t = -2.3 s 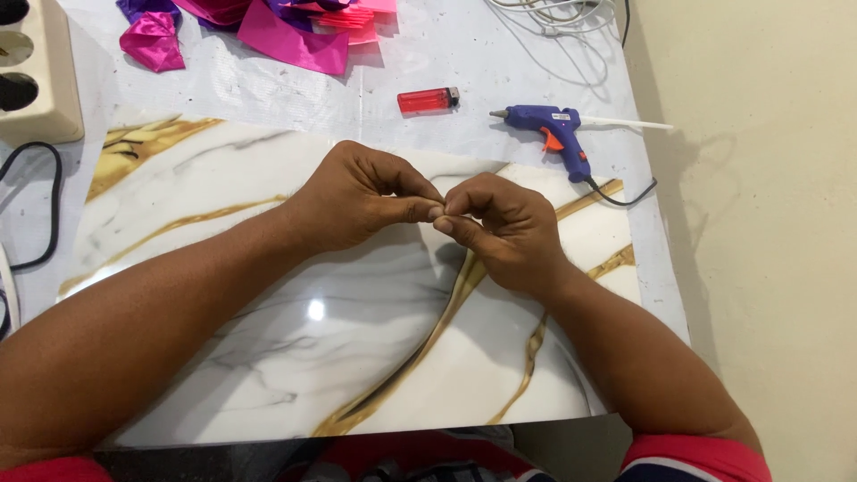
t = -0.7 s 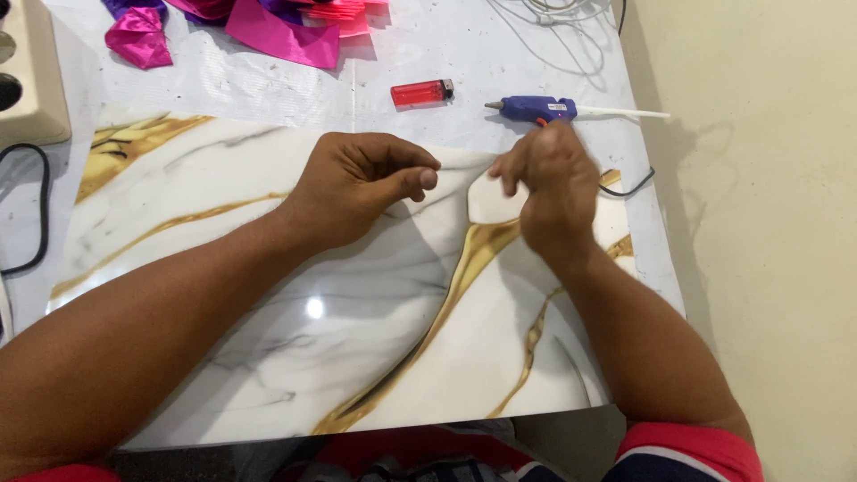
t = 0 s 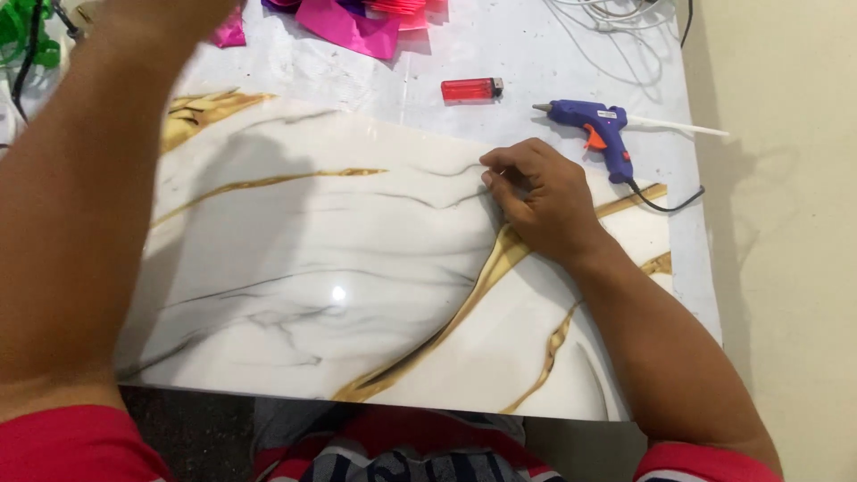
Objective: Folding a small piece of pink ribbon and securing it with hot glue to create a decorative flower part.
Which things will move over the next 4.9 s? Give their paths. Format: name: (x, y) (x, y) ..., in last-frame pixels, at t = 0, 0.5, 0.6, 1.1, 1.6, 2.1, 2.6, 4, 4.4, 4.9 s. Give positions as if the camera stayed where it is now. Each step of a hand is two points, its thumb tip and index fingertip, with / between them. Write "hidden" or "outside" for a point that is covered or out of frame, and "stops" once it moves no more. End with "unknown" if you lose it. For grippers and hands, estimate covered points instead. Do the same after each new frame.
red lighter: (471, 90) (471, 90) (471, 90) (471, 90) (471, 90) (471, 90) (471, 90) (528, 150) (527, 142) (517, 166)
pink satin ribbon piece: (347, 28) (347, 28) (347, 28) (399, 44) (542, 183) (502, 174) (430, 155) (436, 150) (460, 150) (464, 143)
right hand: (491, 175)/(486, 159) (483, 184)/(481, 174) (480, 184)/(479, 175) (482, 185)/(480, 175) (490, 178)/(490, 155) (505, 159)/(495, 165) (516, 158)/(516, 127) (500, 152)/(524, 146) (513, 153)/(500, 134) (479, 169)/(483, 171)

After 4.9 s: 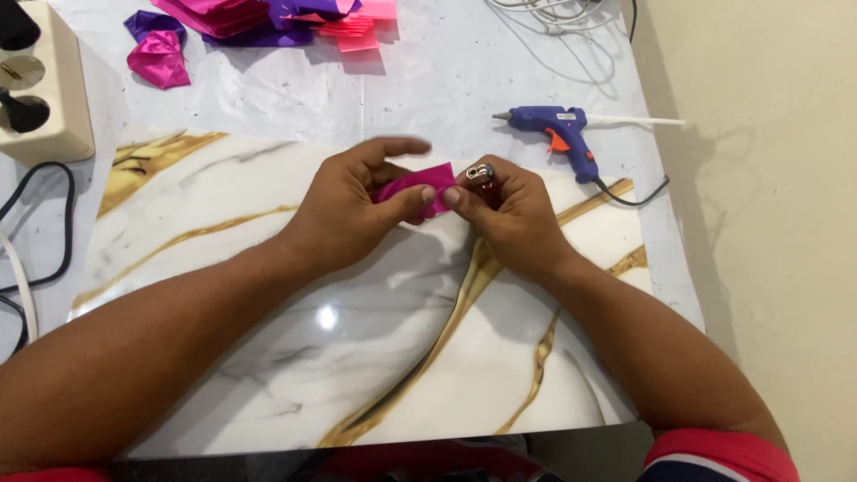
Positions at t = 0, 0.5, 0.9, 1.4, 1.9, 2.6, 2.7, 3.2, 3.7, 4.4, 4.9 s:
red lighter: (483, 183) (480, 189) (479, 196) (473, 202) (469, 205) (470, 209) (470, 209) (468, 212) (466, 215) (465, 220) (481, 202)
pink satin ribbon piece: (412, 191) (415, 210) (417, 227) (415, 230) (415, 231) (415, 231) (415, 232) (413, 228) (409, 223) (398, 207) (413, 229)
left hand: (431, 193)/(433, 152) (431, 193)/(436, 188) (437, 213)/(441, 212) (434, 215)/(439, 215) (433, 214)/(439, 216) (433, 216)/(440, 217) (433, 216)/(440, 217) (433, 212)/(438, 214) (430, 200)/(437, 202) (419, 177)/(425, 180) (433, 212)/(440, 213)
right hand: (447, 189)/(451, 190) (488, 161)/(449, 189) (491, 161)/(448, 197) (479, 171)/(444, 192) (479, 175)/(443, 192) (478, 180)/(446, 196) (478, 181)/(446, 196) (475, 182)/(446, 198) (472, 184)/(447, 201) (469, 189)/(446, 206) (501, 166)/(456, 193)

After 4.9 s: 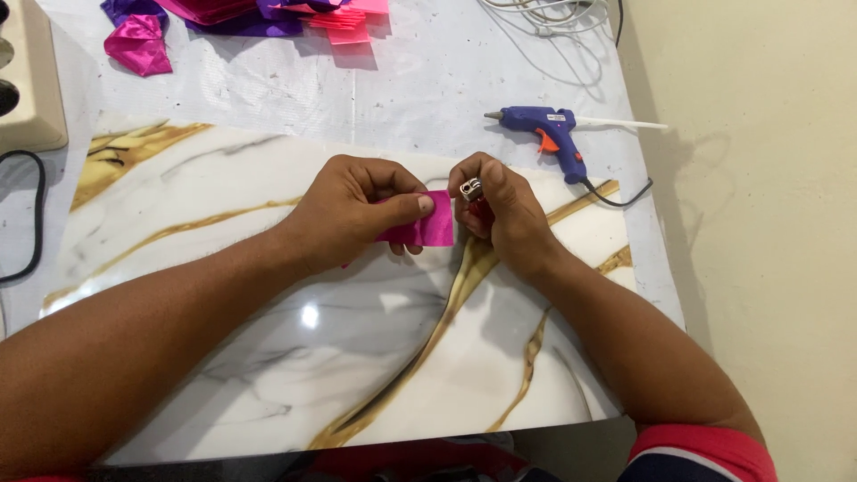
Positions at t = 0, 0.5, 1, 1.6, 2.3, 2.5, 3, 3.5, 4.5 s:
red lighter: (477, 199) (466, 206) (465, 210) (463, 218) (487, 188) (542, 185) (453, 259) (479, 190) (492, 183)
pink satin ribbon piece: (407, 226) (408, 231) (407, 229) (402, 217) (411, 212) (457, 145) (401, 192) (407, 254) (415, 198)
left hand: (428, 208)/(434, 210) (430, 214)/(434, 217) (430, 211)/(432, 214) (423, 194)/(429, 196) (422, 184)/(428, 182) (405, 161)/(398, 128) (402, 175)/(384, 107) (419, 237)/(419, 104) (396, 212)/(416, 207)
right hand: (497, 164)/(450, 191) (474, 179)/(447, 193) (471, 182)/(445, 195) (467, 189)/(441, 203) (441, 206)/(443, 185) (482, 178)/(502, 171) (429, 243)/(426, 236) (442, 218)/(441, 177) (453, 183)/(457, 194)

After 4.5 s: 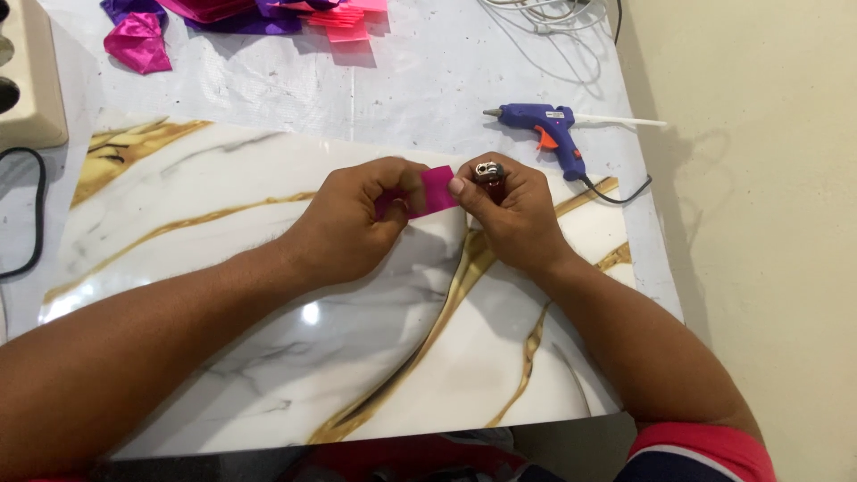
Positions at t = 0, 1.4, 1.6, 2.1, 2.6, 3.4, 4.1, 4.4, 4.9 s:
red lighter: (491, 181) (475, 192) (475, 190) (479, 199) (475, 201) (473, 203) (472, 208) stops
left hand: (395, 209)/(416, 204) (430, 207)/(444, 195) (428, 203)/(444, 193) (423, 205)/(440, 192) (421, 204)/(438, 194) (421, 209)/(439, 196) (421, 205)/(439, 193) (421, 204)/(438, 192) (420, 198)/(436, 186)
right hand: (453, 180)/(456, 192) (441, 204)/(443, 208) (441, 204)/(445, 210) (485, 153)/(448, 199) (478, 163)/(449, 195) (475, 168)/(449, 190) (470, 171)/(450, 192) (469, 172)/(449, 194) (467, 177)/(447, 195)

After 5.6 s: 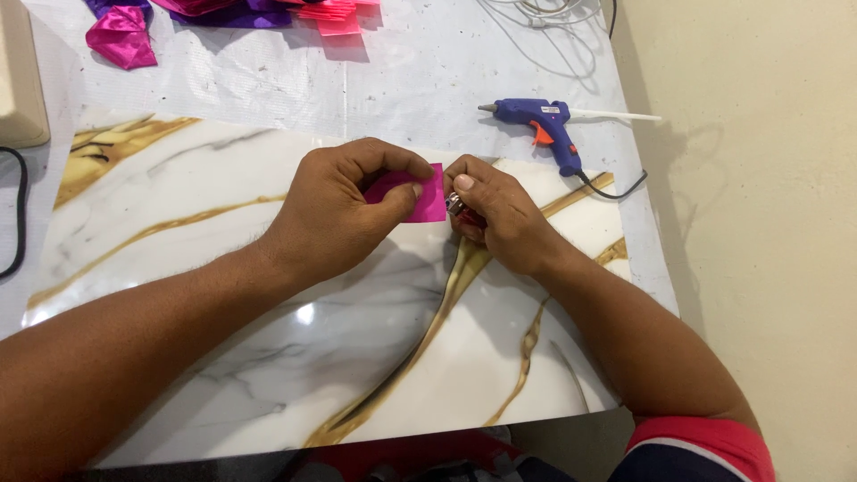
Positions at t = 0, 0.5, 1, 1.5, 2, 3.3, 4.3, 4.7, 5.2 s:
red lighter: (463, 212) (462, 214) (460, 217) (462, 143) (408, 108) stops
pink satin ribbon piece: (402, 191) (400, 189) (398, 186) (390, 180) (400, 188) (411, 240) (434, 231) (435, 216) (434, 224)
left hand: (411, 188)/(427, 173) (408, 182)/(423, 168) (403, 178)/(419, 161) (382, 163)/(395, 126) (398, 160)/(402, 151) (430, 189)/(432, 194) (430, 215)/(437, 179) (427, 196)/(429, 174) (431, 186)/(429, 188)
right hand: (460, 178)/(441, 197) (458, 182)/(440, 200) (457, 184)/(440, 202) (466, 186)/(485, 108) (408, 241)/(419, 199) (433, 204)/(435, 191) (461, 179)/(441, 181) (436, 191)/(445, 190) (424, 211)/(433, 203)

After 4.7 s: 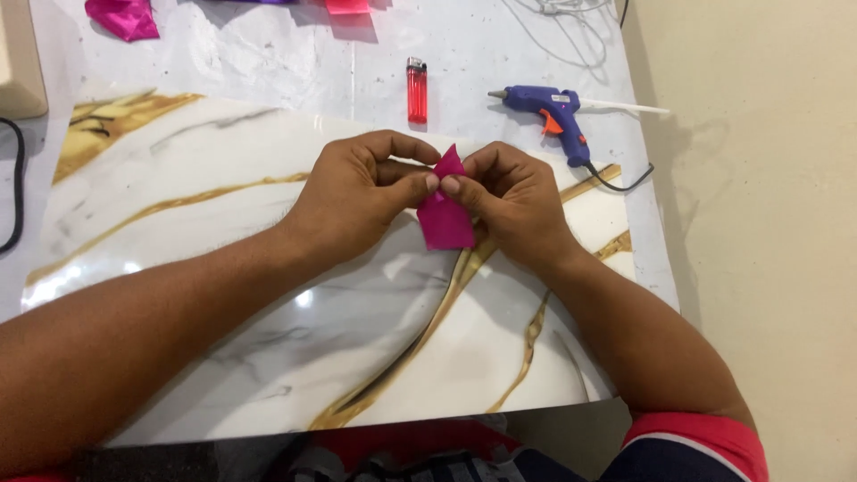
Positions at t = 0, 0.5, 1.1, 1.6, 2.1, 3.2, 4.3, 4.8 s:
left hand: (439, 184)/(442, 161) (445, 173)/(442, 176) (434, 161)/(430, 160) (444, 168)/(439, 164) (441, 175)/(427, 151) (434, 177)/(445, 165) (434, 177)/(441, 158) (437, 183)/(446, 168)
right hand: (448, 179)/(456, 178) (436, 199)/(444, 191) (443, 201)/(445, 192) (441, 201)/(441, 196) (448, 193)/(442, 194) (446, 193)/(441, 193) (460, 194)/(451, 184) (455, 187)/(454, 194)

